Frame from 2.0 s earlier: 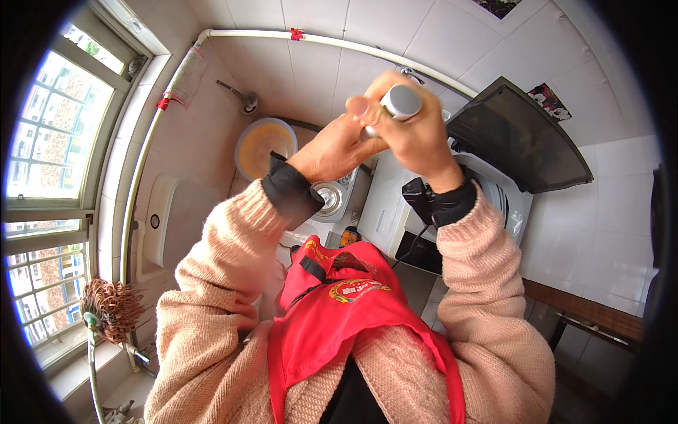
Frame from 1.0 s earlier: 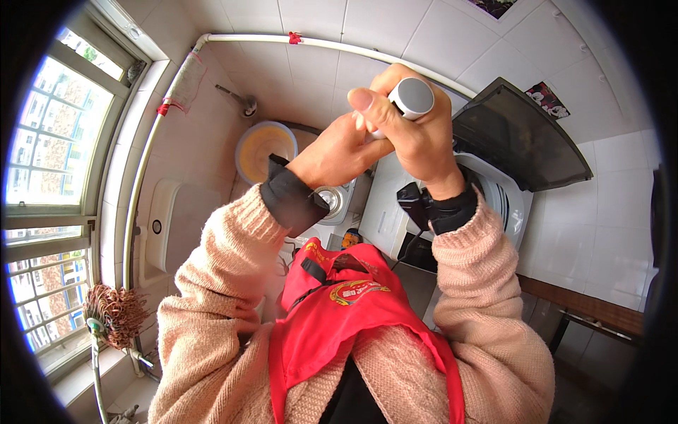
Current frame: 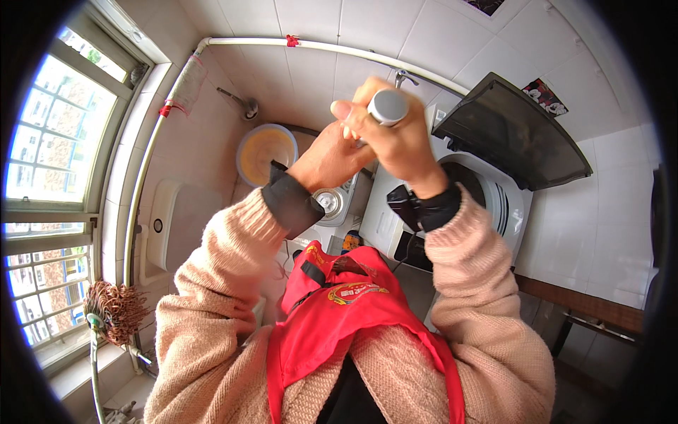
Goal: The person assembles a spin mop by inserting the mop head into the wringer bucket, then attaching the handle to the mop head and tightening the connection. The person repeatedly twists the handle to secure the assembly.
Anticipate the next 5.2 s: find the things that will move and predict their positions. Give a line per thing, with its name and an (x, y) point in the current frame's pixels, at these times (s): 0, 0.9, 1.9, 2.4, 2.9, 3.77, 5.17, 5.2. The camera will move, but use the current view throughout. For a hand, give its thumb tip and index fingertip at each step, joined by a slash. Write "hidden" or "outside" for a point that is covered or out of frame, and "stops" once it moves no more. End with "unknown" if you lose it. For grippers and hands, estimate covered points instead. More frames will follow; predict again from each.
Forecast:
spin mop with white and steel handle: (385, 109) (398, 101) (400, 110) (349, 145) (393, 95) (378, 115) (370, 127) (367, 131)
left hand: (379, 148)/(381, 134) (389, 148)/(392, 125) (386, 151)/(389, 134) (359, 157)/(358, 150) (385, 136)/(385, 122) (378, 147)/(379, 130) (374, 145)/(374, 137) (373, 148)/(372, 141)
right hand: (342, 111)/(356, 121) (362, 108)/(374, 118) (349, 118)/(367, 126) (325, 143)/(341, 145) (350, 103)/(366, 112) (345, 123)/(358, 128) (339, 125)/(353, 131) (337, 129)/(351, 134)

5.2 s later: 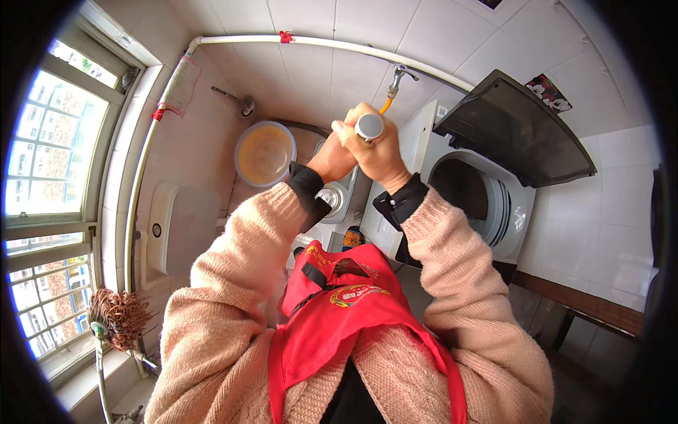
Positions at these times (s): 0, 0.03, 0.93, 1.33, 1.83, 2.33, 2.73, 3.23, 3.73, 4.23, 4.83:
spin mop with white and steel handle: (369, 128) (366, 132) (360, 125) (352, 131) (363, 113) (366, 122) (370, 107) (351, 137) (372, 111) (357, 126) (364, 120)
left hand: (374, 146)/(373, 138) (372, 149)/(371, 141) (367, 145)/(366, 135) (362, 146)/(363, 135) (373, 135)/(371, 123) (371, 139)/(371, 129) (377, 135)/(376, 122) (360, 147)/(362, 138) (380, 135)/(380, 121) (366, 140)/(368, 131) (371, 139)/(370, 129)
right hand: (336, 128)/(351, 134) (334, 131)/(349, 137) (330, 128)/(344, 134) (324, 137)/(335, 139) (331, 114)/(344, 121) (335, 128)/(345, 133) (332, 110)/(346, 116) (326, 141)/(342, 142) (335, 109)/(351, 118) (329, 129)/(343, 130) (334, 119)/(348, 125)

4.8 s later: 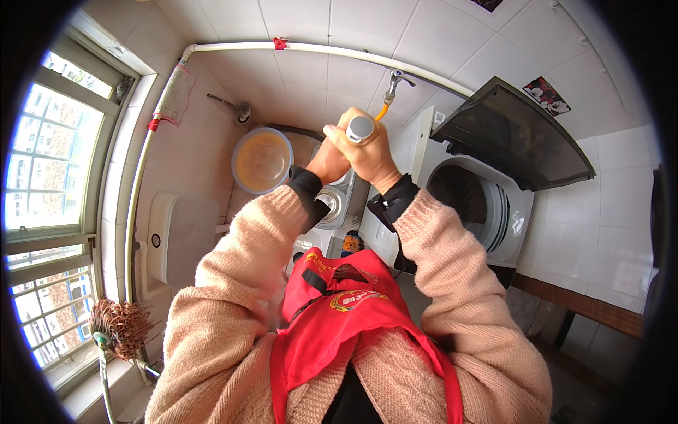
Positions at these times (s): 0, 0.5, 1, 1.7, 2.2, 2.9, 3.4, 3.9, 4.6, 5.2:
spin mop with white and steel handle: (360, 130) (371, 118) (358, 123) (374, 99) (364, 120) (380, 116) (370, 120) (351, 135) (365, 94) (352, 135)
left hand: (368, 149)/(367, 138) (375, 152)/(377, 129) (368, 145)/(367, 133) (380, 142)/(380, 117) (374, 146)/(373, 133) (385, 151)/(385, 129) (369, 149)/(370, 130) (355, 151)/(356, 144) (381, 134)/(380, 106) (356, 153)/(357, 146)
right hand: (329, 131)/(344, 137) (332, 137)/(349, 139) (327, 130)/(343, 135) (332, 121)/(349, 129) (329, 128)/(350, 134) (337, 135)/(354, 136) (328, 122)/(349, 127) (326, 138)/(338, 140) (318, 108)/(337, 113) (329, 144)/(340, 144)

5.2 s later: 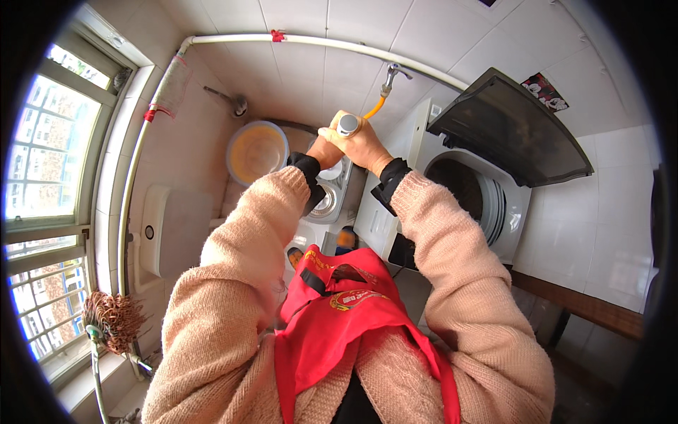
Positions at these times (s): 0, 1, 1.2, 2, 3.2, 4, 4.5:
spin mop with white and steel handle: (347, 126) (348, 126) (345, 126) (349, 92) (364, 87) (379, 87) (348, 111)
left hand: (351, 144)/(352, 138) (354, 144)/(355, 134) (349, 146)/(350, 139) (362, 124)/(360, 105) (371, 126)/(372, 103) (377, 138)/(374, 106) (360, 136)/(358, 118)
right hand: (323, 134)/(334, 134) (319, 130)/(333, 134) (319, 130)/(331, 132) (308, 103)/(326, 111) (322, 101)/(339, 109) (336, 118)/(352, 118) (315, 118)/(330, 121)

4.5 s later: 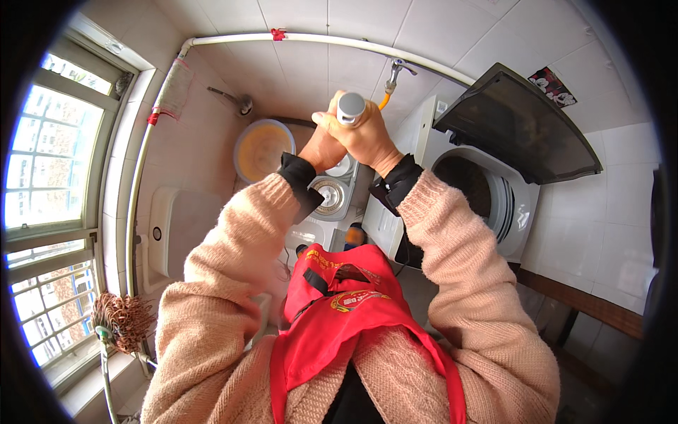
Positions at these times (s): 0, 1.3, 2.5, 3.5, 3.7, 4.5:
spin mop with white and steel handle: (351, 110) (346, 120) (343, 123) (352, 102) (344, 131) (361, 92)
left hand: (364, 136)/(361, 117) (355, 137)/(354, 128) (352, 141)/(351, 127) (365, 129)/(361, 110) (353, 148)/(354, 137) (373, 131)/(371, 104)
right hand: (316, 119)/(332, 122) (317, 126)/(330, 128) (316, 129)/(327, 131) (312, 112)/(327, 117) (316, 139)/(331, 139) (312, 112)/(326, 113)

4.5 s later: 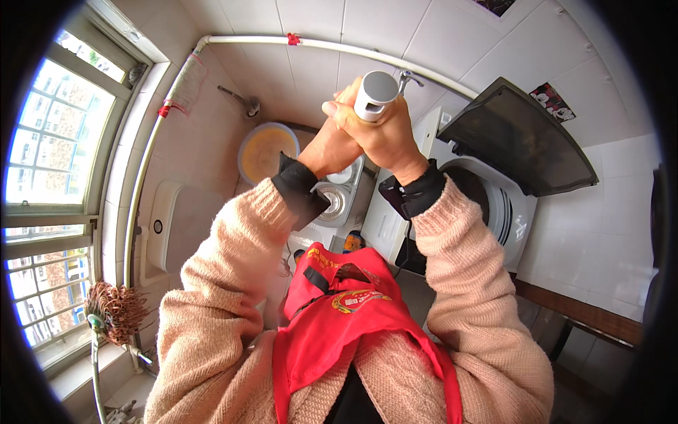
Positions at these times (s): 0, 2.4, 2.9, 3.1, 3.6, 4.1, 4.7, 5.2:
spin mop with white and steel handle: (375, 98) (373, 94) (361, 118) (353, 128) (342, 144) (346, 140) (361, 123) (330, 165)
left hand: (383, 135)/(382, 110) (406, 114)/(396, 99) (369, 139)/(370, 129) (355, 150)/(358, 142) (335, 168)/(320, 151) (363, 151)/(351, 153) (376, 132)/(361, 136) (366, 106)/(344, 111)
right hand: (330, 112)/(343, 113) (344, 36)/(362, 39) (329, 116)/(347, 119) (329, 133)/(342, 134) (328, 117)/(340, 125) (297, 84)/(328, 105) (337, 8)/(358, 51) (309, 14)/outside

